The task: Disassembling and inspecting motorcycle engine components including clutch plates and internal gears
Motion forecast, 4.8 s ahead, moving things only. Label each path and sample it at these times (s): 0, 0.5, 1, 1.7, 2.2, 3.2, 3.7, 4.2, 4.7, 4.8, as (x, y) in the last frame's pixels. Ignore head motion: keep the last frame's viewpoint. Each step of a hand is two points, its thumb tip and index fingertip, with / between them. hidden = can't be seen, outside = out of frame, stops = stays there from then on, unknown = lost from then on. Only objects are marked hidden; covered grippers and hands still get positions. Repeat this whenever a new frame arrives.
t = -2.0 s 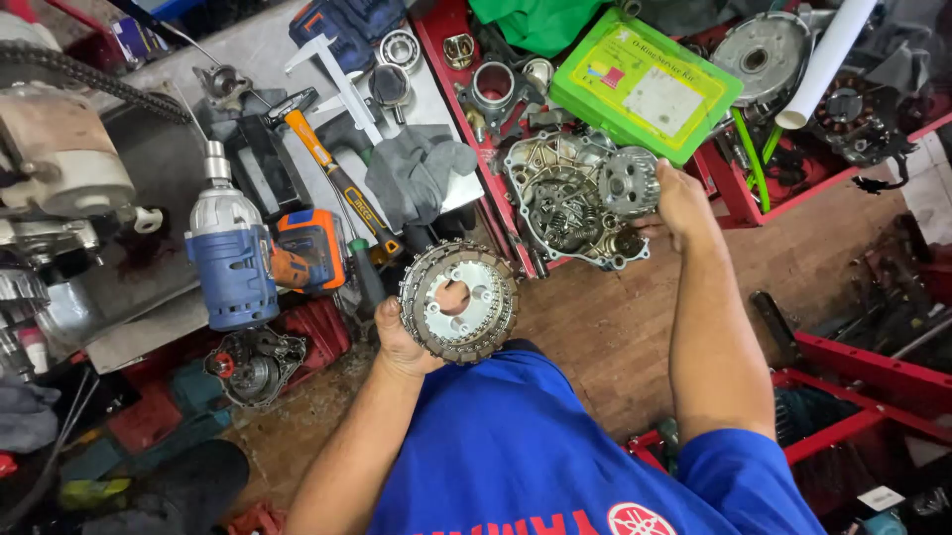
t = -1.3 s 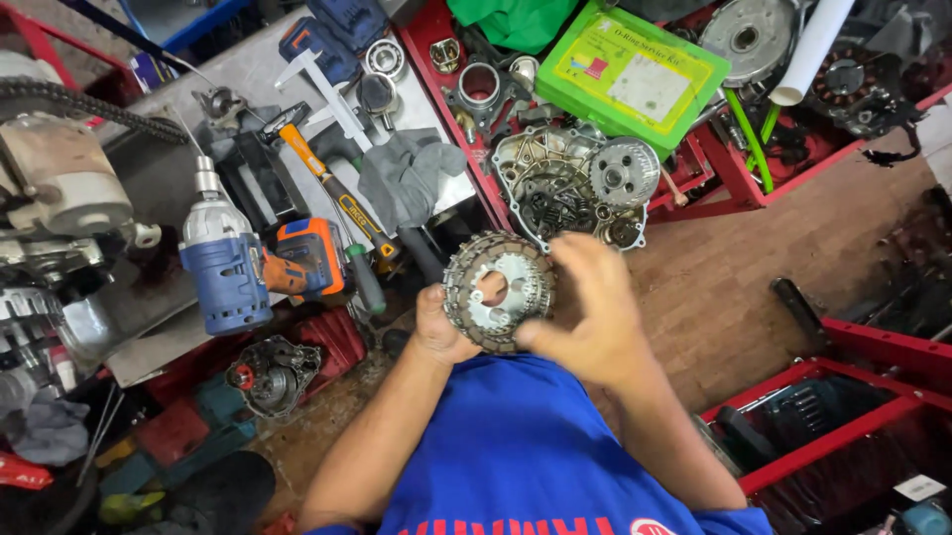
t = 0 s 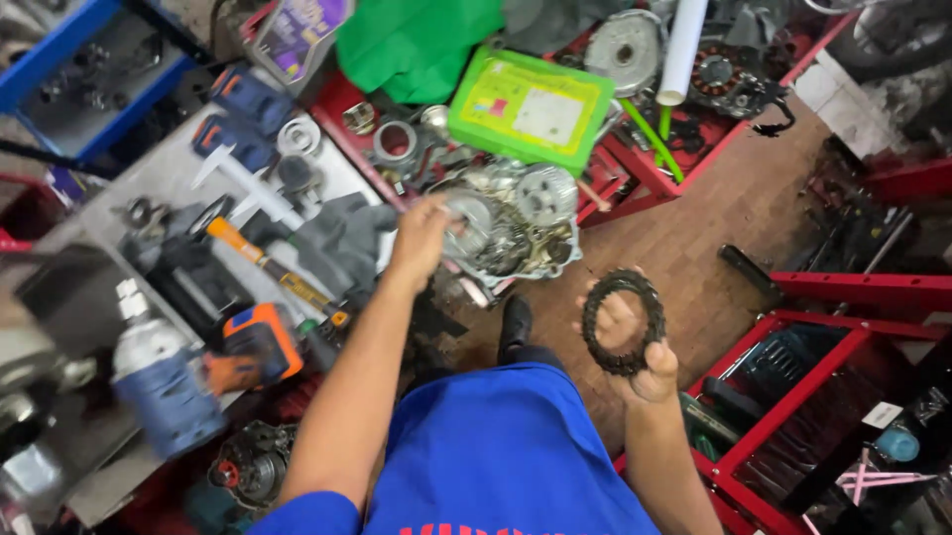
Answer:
silver clutch pressure plate: (464, 223) (480, 206) stops
stack of dark clutch plate rings: (623, 321) (652, 249) (538, 260) (493, 298) (495, 303) (493, 307) (485, 301) (497, 312) (496, 320) (500, 328)
left hand: (451, 214)/(455, 194) (557, 255)/(553, 224) (541, 309)/(541, 298) (473, 326)/(460, 317) (461, 333)/(455, 328) (467, 336)/(447, 331) (457, 330)/(439, 325) (485, 347)/(465, 335) (463, 348)/(458, 338) (474, 351)/(463, 340)
right hand: (654, 355)/(635, 279) (686, 278)/(647, 213) (571, 256)/(562, 209) (556, 260)/(552, 271) (556, 272)/(561, 278) (553, 287)/(562, 272) (541, 297)/(551, 280) (529, 303)/(541, 269) (550, 302)/(571, 269) (534, 307)/(554, 252)

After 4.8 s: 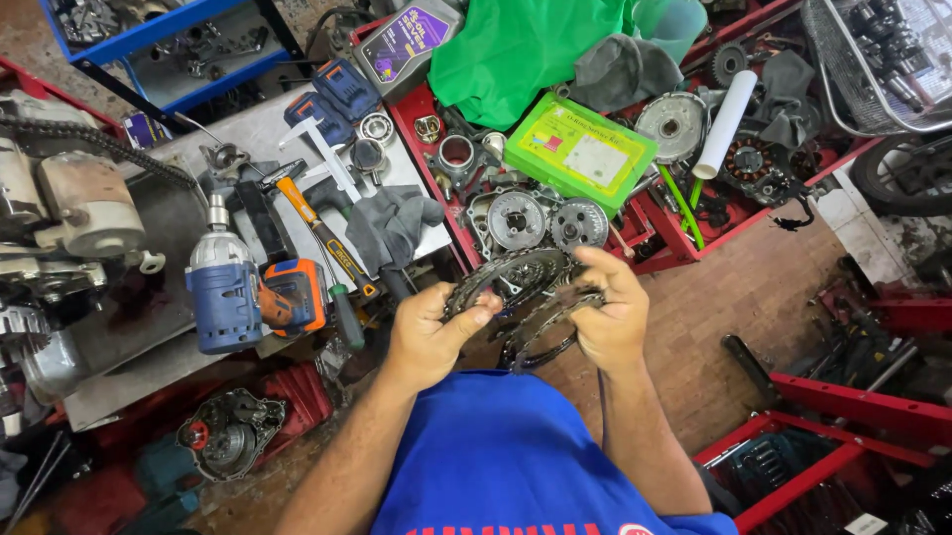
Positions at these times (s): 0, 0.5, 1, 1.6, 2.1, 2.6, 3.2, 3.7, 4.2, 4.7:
stack of dark clutch plate rings: (524, 302) (522, 290) (522, 298) (526, 298) (544, 292) (538, 307) (520, 300) (526, 311) (524, 304) (542, 307)
left hand: (497, 313)/(489, 304) (496, 308)/(478, 299) (496, 313)/(476, 307) (508, 322)/(487, 316) (483, 315)/(494, 304) (498, 323)/(492, 312) (486, 308)/(466, 303) (491, 315)/(476, 313) (499, 318)/(488, 308) (490, 315)/(497, 311)
right hand: (556, 292)/(585, 248) (556, 285)/(576, 259) (561, 294)/(577, 280) (556, 289)/(583, 260) (598, 274)/(620, 272) (566, 297)/(594, 264) (554, 299)/(574, 274) (553, 305)/(569, 280) (556, 304)/(576, 286) (581, 305)/(600, 293)

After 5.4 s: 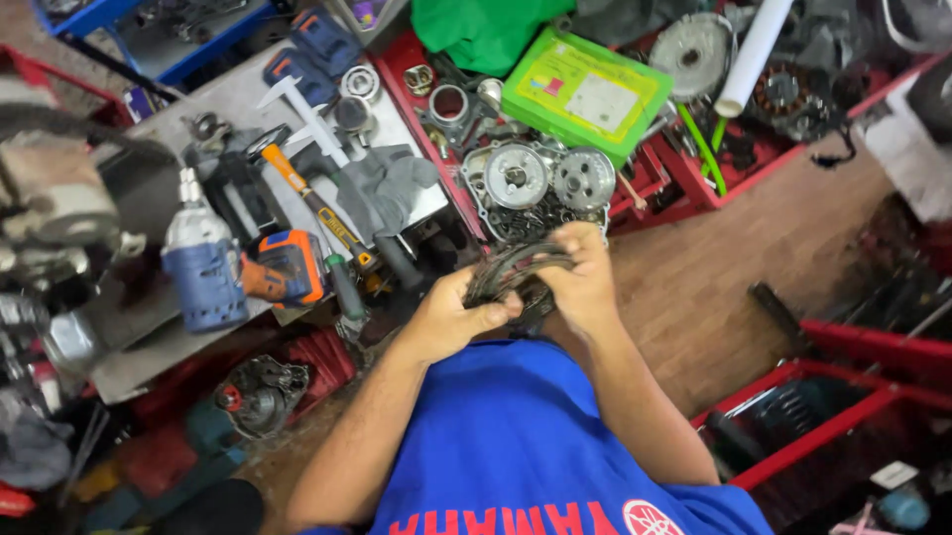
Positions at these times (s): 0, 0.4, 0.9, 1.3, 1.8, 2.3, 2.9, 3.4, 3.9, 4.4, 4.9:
stack of dark clutch plate rings: (516, 282) (496, 230) (521, 209) (533, 201) stops
grey cloth rag: (382, 187) (382, 187) (382, 187) (398, 170) (446, 174) (393, 362) (136, 484) (147, 463) (175, 437) (129, 436) outside
left hand: (515, 311)/(512, 288) (526, 249)/(515, 228) (542, 247)/(539, 219) (411, 186)/(379, 163) (403, 154)/(436, 184) (329, 355)/(358, 383) (149, 488)/(178, 451) (173, 442)/(216, 440) (143, 465)/(167, 439) outside outside
right hand: (532, 258)/(563, 241) (573, 263)/(599, 218) (646, 266)/(657, 245) (658, 216)/(655, 204) (601, 222)/(583, 208) (415, 371)/(385, 341) (170, 515)/(130, 503) (152, 496)/(118, 453) (209, 367)/(221, 386) (110, 382)/(138, 363) outside

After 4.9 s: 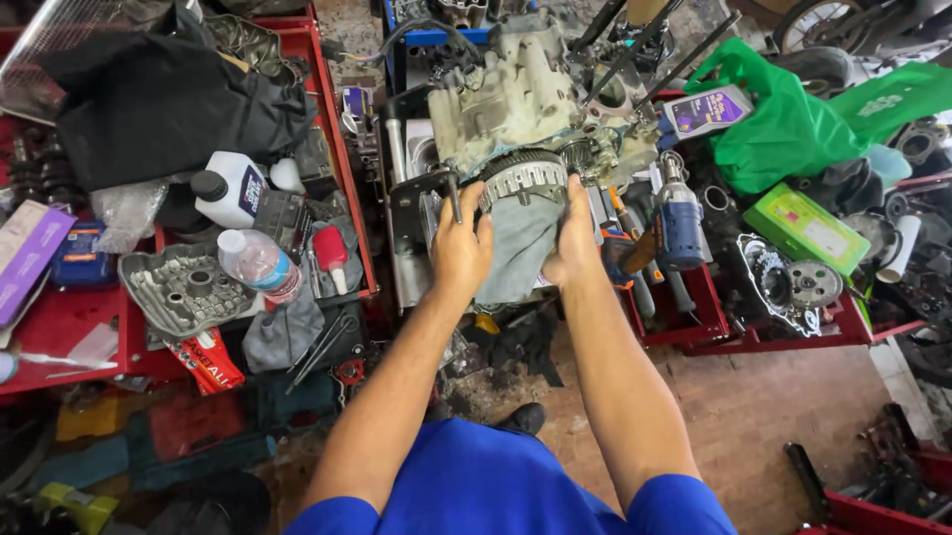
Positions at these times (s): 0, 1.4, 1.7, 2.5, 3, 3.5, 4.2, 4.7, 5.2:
grey cloth rag: (519, 250) (549, 372) (554, 368) (569, 309) (534, 212) (536, 202) (533, 201) (532, 205) (551, 326)
clutch basket with large gear: (524, 181) (604, 352) (607, 345) (572, 262) (562, 245) (561, 240) (566, 242) (563, 249) (581, 288)
small metal sleeve bushing: hidden (521, 196) (525, 214) (525, 188) (528, 181) (528, 183) (525, 184) (519, 220) (513, 253)
left hand: (488, 219)/(481, 183) (514, 174)/(515, 185) (524, 199)/(518, 202) (529, 212)/(508, 178) (523, 207)/(515, 175) (525, 212)/(515, 182) (518, 205)/(509, 184) (515, 202)/(507, 193) (518, 225)/(515, 226)
right hand: (571, 168)/(521, 182) (668, 351)/(619, 312) (665, 342)/(611, 306) (606, 225)/(553, 199) (584, 205)/(529, 175) (586, 200)/(529, 174) (591, 203)/(532, 179) (588, 208)/(531, 188) (609, 257)/(554, 236)

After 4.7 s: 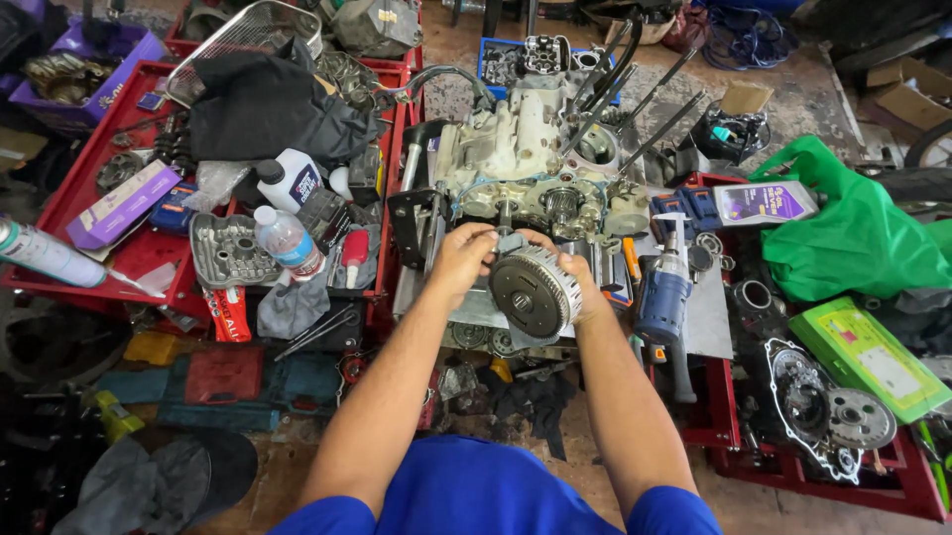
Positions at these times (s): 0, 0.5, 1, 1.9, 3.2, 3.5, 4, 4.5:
grey cloth rag: (512, 244) (505, 365) (551, 444) outside (867, 523) (846, 496) (906, 510) outside
clutch basket with large gear: (533, 293) (545, 337) (607, 470) outside (924, 531) (909, 502) outside outside
small metal sleeve bushing: (492, 253) (483, 283) hidden hidden hidden hidden hidden hidden
left hand: (493, 236)/(493, 229) (492, 258)/(492, 259) (544, 408)/(552, 392) outside (862, 490)/(854, 489) (813, 427)/(828, 422) (861, 447)/(871, 432) outside
right hand: (560, 258)/(518, 230) (578, 313)/(534, 281) (657, 466)/(613, 406) outside outside/(946, 524) outside/(934, 493) outside outside

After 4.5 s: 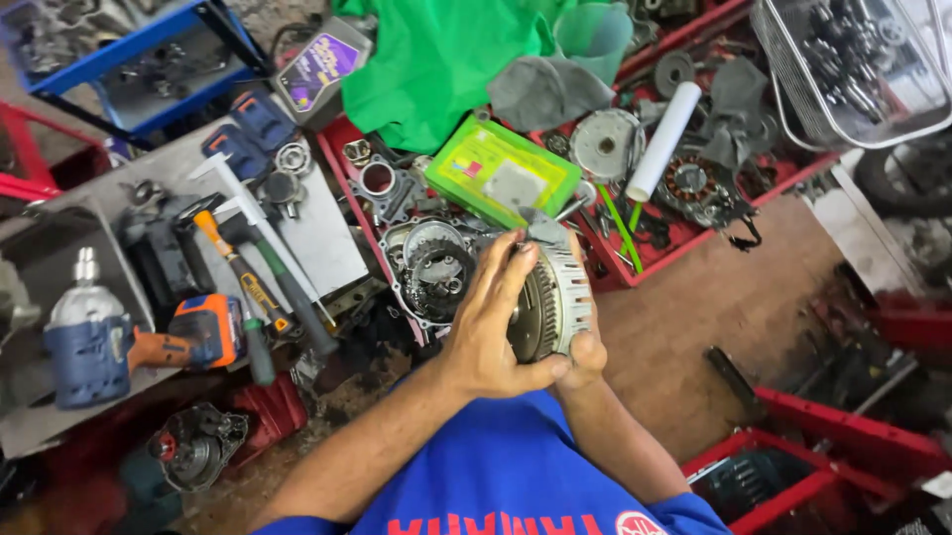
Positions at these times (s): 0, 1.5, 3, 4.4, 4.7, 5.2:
grey cloth rag: (547, 233) (491, 222) (489, 227) (489, 309) (570, 303) (594, 342)
clutch basket with large gear: (544, 305) (511, 310) (521, 324) (434, 275) (441, 277) (450, 281)
left hand: (571, 371)/(531, 249) (529, 396)/(506, 247) (528, 398)/(494, 285) (452, 329)/(398, 212) (452, 327)/(451, 243) (462, 323)/(473, 254)
right hand: (600, 292)/(553, 243) (532, 333)/(520, 244) (601, 386)/(553, 330) (511, 233)/(461, 230) (595, 272)/(585, 263) (628, 312)/(618, 304)

